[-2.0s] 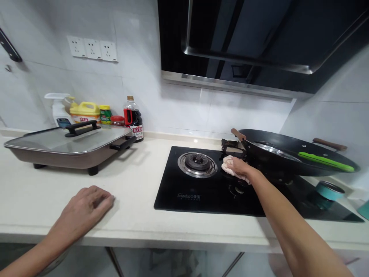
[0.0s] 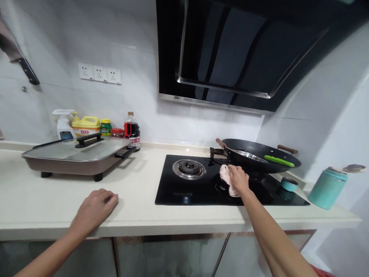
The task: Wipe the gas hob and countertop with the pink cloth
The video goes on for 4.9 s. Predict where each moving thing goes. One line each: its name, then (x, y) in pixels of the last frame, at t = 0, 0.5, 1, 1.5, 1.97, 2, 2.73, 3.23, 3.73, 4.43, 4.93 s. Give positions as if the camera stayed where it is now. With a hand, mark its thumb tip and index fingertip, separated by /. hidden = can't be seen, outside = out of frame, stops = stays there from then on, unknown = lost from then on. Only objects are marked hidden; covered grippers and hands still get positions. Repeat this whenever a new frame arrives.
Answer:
pink cloth: (228, 179) (229, 185) (223, 197) (252, 200) (292, 223) (297, 221) (285, 218) (214, 219) (159, 223) (239, 221) (282, 221)
right hand: (229, 170)/(227, 167) (227, 180)/(229, 175) (227, 207)/(220, 196) (255, 203)/(251, 194) (293, 213)/(292, 209) (295, 212)/(295, 207) (281, 210)/(276, 209) (199, 216)/(204, 209) (143, 240)/(134, 223) (245, 231)/(233, 219) (280, 229)/(275, 213)

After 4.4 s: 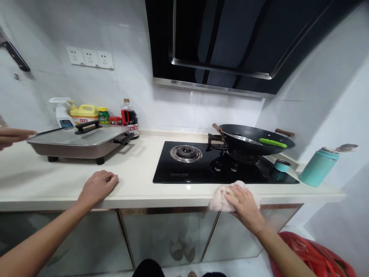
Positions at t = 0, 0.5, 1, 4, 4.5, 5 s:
pink cloth: (229, 198) (269, 198) (188, 199) (98, 200) (64, 204) (162, 205)
left hand: (116, 176)/(115, 181) (118, 176)/(115, 181) (117, 175)/(116, 180) (108, 209)/(114, 190) (81, 209)/(78, 191) (174, 212)/(176, 193)
right hand: (235, 206)/(224, 196) (267, 205)/(264, 191) (180, 201)/(176, 190) unknown

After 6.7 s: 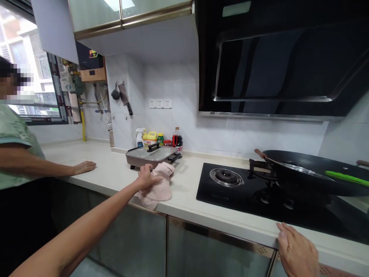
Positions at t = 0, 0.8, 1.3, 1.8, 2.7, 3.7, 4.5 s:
pink cloth: (157, 185) (174, 183) (193, 169) (203, 169) (238, 196) (248, 185) (229, 200)
left hand: (160, 178)/(153, 167) (181, 186)/(180, 177) (199, 166)/(197, 166) (209, 170)/(207, 167) (250, 203)/(248, 197) (259, 188)/(259, 186) (238, 213)/(241, 203)

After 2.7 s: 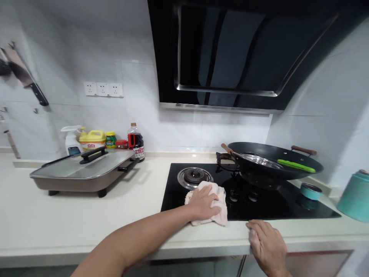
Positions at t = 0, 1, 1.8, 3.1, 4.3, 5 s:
pink cloth: (209, 203) (217, 185) (200, 213) (180, 232) (212, 192) (231, 221)
left hand: (222, 210)/(218, 201) (228, 187)/(227, 184) (210, 230)/(212, 213) (198, 249)/(194, 233) (139, 222)/(139, 215) (137, 220)/(137, 213)
right hand: (253, 230)/(247, 226) (255, 228)/(248, 225) (253, 229)/(249, 226) (250, 224)/(248, 227) (201, 188)/(212, 182) (231, 225)/(226, 208)

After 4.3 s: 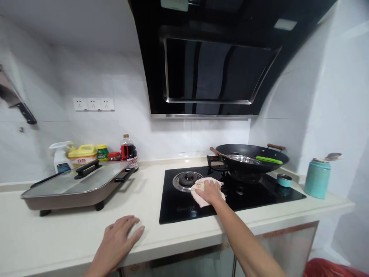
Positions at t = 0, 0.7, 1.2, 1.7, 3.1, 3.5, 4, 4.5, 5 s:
pink cloth: (205, 192) (223, 214) (236, 209) (236, 216) (201, 219) stops
right hand: (196, 189)/(205, 183) (223, 217)/(218, 204) (227, 206)/(227, 191) (234, 216)/(231, 211) (239, 189)/(239, 182) (234, 186)/(243, 184) (239, 188)/(242, 185) (232, 187)/(233, 179) (220, 190)/(227, 185)

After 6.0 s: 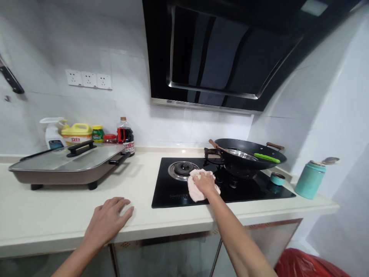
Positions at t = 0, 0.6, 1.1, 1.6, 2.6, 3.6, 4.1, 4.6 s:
pink cloth: (201, 185) (218, 210) (257, 207) (250, 192) (224, 175) (170, 160) (153, 183) (190, 181)
right hand: (194, 176)/(200, 173) (215, 209)/(211, 196) (255, 198)/(254, 192) (242, 184)/(239, 179) (227, 175)/(221, 169) (171, 164)/(173, 161) (152, 196)/(155, 186) (196, 185)/(194, 183)

